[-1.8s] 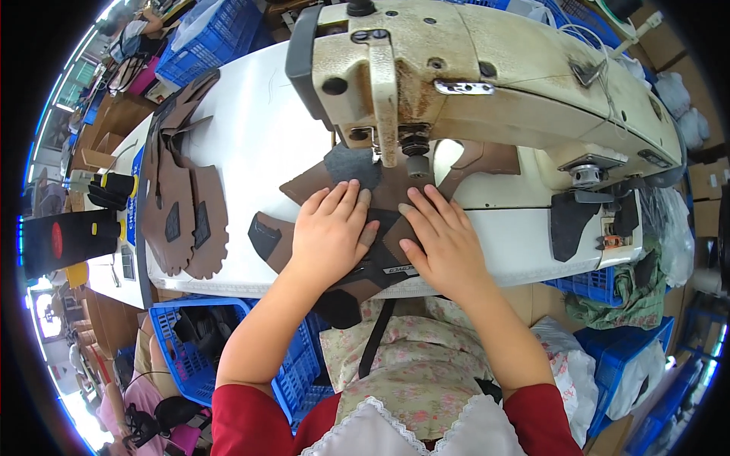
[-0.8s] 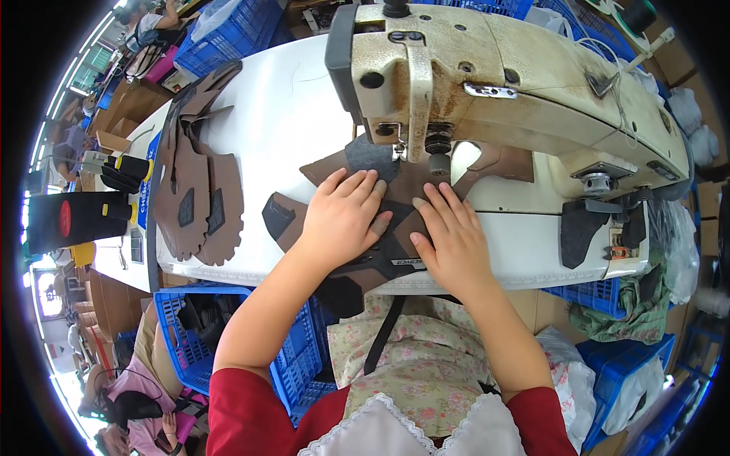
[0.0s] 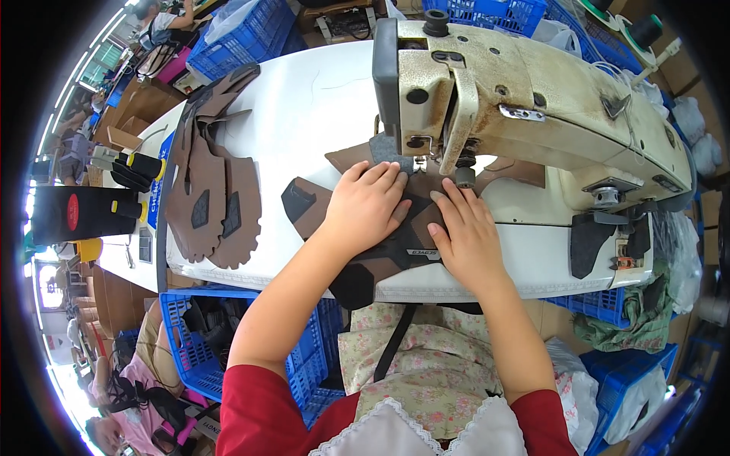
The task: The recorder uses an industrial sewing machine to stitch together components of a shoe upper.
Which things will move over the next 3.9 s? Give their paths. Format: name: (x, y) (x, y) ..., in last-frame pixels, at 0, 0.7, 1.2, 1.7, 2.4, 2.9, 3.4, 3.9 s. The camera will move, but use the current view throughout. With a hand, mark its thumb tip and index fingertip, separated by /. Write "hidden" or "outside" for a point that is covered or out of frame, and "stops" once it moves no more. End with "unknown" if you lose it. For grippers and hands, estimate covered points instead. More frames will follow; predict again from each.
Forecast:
brown and black shoe upper: (420, 201) (414, 199) (433, 211) (430, 214) (417, 212) (419, 213) (416, 211) (414, 208)
left hand: (404, 201)/(402, 173) (389, 214)/(385, 180) (429, 221)/(406, 190) (423, 225)/(405, 188) (402, 233)/(396, 187) (405, 239)/(399, 189) (397, 235)/(393, 186) (396, 231)/(392, 184)
right hand: (433, 226)/(439, 196) (418, 230)/(435, 196) (458, 218)/(455, 184) (455, 218)/(454, 187) (430, 218)/(441, 189) (444, 215)/(444, 191) (435, 218)/(439, 189) (433, 218)/(439, 190)

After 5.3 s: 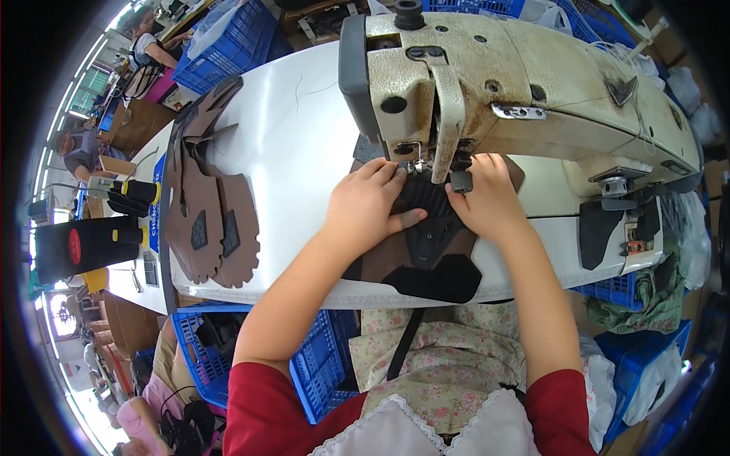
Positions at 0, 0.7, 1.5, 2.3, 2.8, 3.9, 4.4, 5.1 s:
brown and black shoe upper: (428, 198) (430, 195) (414, 181) (413, 182) (414, 176) (408, 181) (403, 178) (397, 179)
left hand: (421, 218)/(397, 176) (435, 227)/(396, 192) (396, 187)/(378, 151) (397, 187)/(378, 152) (399, 183)/(383, 147) (392, 180)/(376, 157) (355, 203)/(384, 173) (374, 214)/(383, 184)
right hand: (448, 189)/(455, 176) (465, 181)/(463, 170) (425, 213)/(415, 195) (423, 223)/(414, 203) (427, 222)/(416, 198) (429, 211)/(418, 192) (442, 217)/(432, 191) (444, 213)/(436, 195)

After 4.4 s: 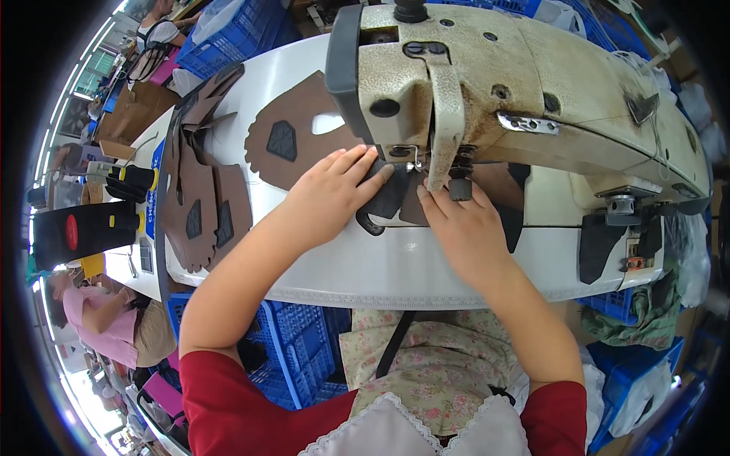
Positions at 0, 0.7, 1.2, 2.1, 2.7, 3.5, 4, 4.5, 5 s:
brown and black shoe upper: (401, 177) (395, 177) (395, 180) (394, 175) (392, 170) (375, 158) (372, 157) (364, 158) (359, 157)
left hand: (350, 199)/(382, 170) (369, 211)/(381, 181) (366, 216)/(383, 186) (360, 209)/(381, 180) (360, 213)/(386, 194) (366, 215)/(389, 194) (364, 207)/(386, 192) (368, 209)/(386, 194) (373, 209)/(389, 188)
right hand: (439, 220)/(431, 192) (441, 216)/(434, 197) (439, 215)/(429, 196) (443, 217)/(429, 199) (445, 221)/(433, 200) (449, 217)/(436, 200) (450, 205)/(438, 194) (445, 209)/(437, 200) (443, 206)/(436, 197)

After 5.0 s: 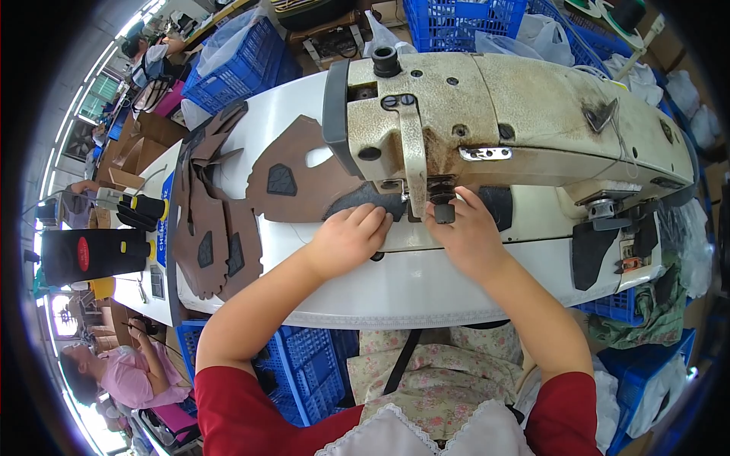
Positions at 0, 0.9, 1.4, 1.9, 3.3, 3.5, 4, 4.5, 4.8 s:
brown and black shoe upper: (358, 189) (351, 186) (347, 184) (343, 184) (333, 180) (334, 179) (332, 178) (331, 171) (340, 163)
left hand: (374, 237)/(387, 217) (374, 229)/(386, 215) (380, 218)/(390, 203) (385, 213)/(390, 202) (380, 209)/(386, 204) (381, 208)/(386, 203) (380, 207)/(385, 202) (380, 203)/(393, 193) (382, 199)/(398, 186)
right hand: (437, 231)/(431, 223) (439, 224)/(430, 214) (442, 216)/(432, 203) (438, 216)/(429, 205) (434, 210)/(429, 203) (435, 210)/(429, 203) (433, 210)/(429, 203) (537, 250)/(539, 236) (693, 187)/(692, 180)

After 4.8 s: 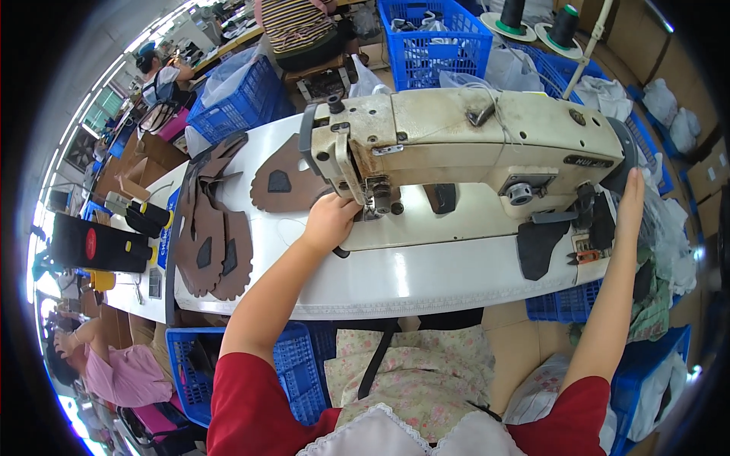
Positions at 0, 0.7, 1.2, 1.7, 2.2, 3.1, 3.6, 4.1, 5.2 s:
brown and black shoe upper: (314, 186) (289, 197) (292, 196) (296, 197) (306, 186) (308, 185) (299, 156) (302, 153) (294, 157)
orange-handled thread snips: (585, 256) (585, 256) (579, 258) (539, 266) (324, 219) (305, 253) (329, 245) (337, 229) (330, 233)
left hand: (348, 215)/(360, 204) (330, 222)/(340, 208) (343, 203)/(347, 194) (337, 213)/(338, 207) (358, 212)/(352, 197) (362, 201)/(358, 181) (327, 179)/(331, 164) (324, 175)/(327, 159) (314, 181)/(322, 163)
right hand: (638, 167)/(641, 164) (641, 125)/(642, 121) (577, 265)/(573, 249) (553, 261)/(549, 258) (324, 227)/(346, 186) (338, 219)/(351, 186) (333, 243)/(334, 240) (352, 202)/(335, 210) (345, 211)/(338, 223)

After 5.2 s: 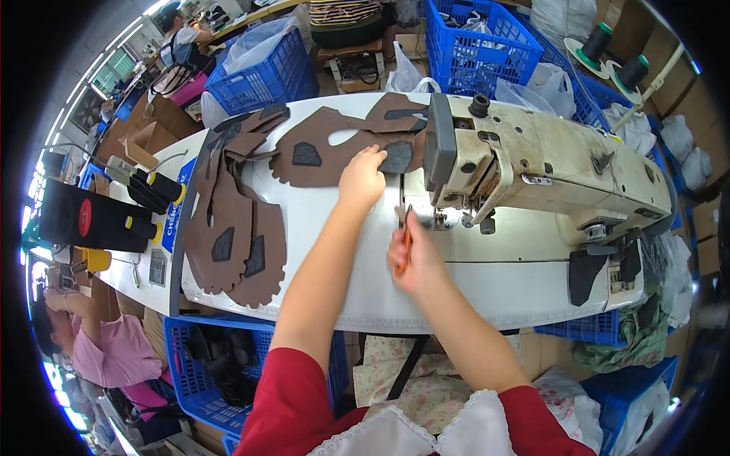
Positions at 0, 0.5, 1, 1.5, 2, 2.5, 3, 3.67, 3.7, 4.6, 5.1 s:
brown and black shoe upper: (359, 141) (362, 128) (379, 136) (362, 152) (361, 152) (359, 153) (362, 152) (359, 158) stops
orange-handled thread snips: (403, 237) (383, 232) (361, 184) (390, 237) (390, 193) (381, 180) (377, 174) (429, 269) (429, 269) (355, 198) (349, 197)
left hand: (374, 171)/(384, 152) (367, 152)/(370, 141) (372, 168)/(373, 154) (364, 200)/(352, 187) (362, 188)/(352, 191) (372, 191)/(359, 187) (373, 188)/(360, 183) (365, 264)/(364, 239) (362, 276)/(360, 255) (320, 203)/(335, 183) (320, 203)/(333, 184)
right hand: (414, 213)/(404, 224) (378, 242)/(381, 225) (355, 196)/(365, 182) (383, 247)/(390, 227) (390, 205)/(398, 185) (392, 191)/(391, 173) (385, 184)/(384, 172) (426, 287)/(430, 255) (428, 287)/(431, 255) (382, 213)/(364, 191) (377, 211)/(356, 191)

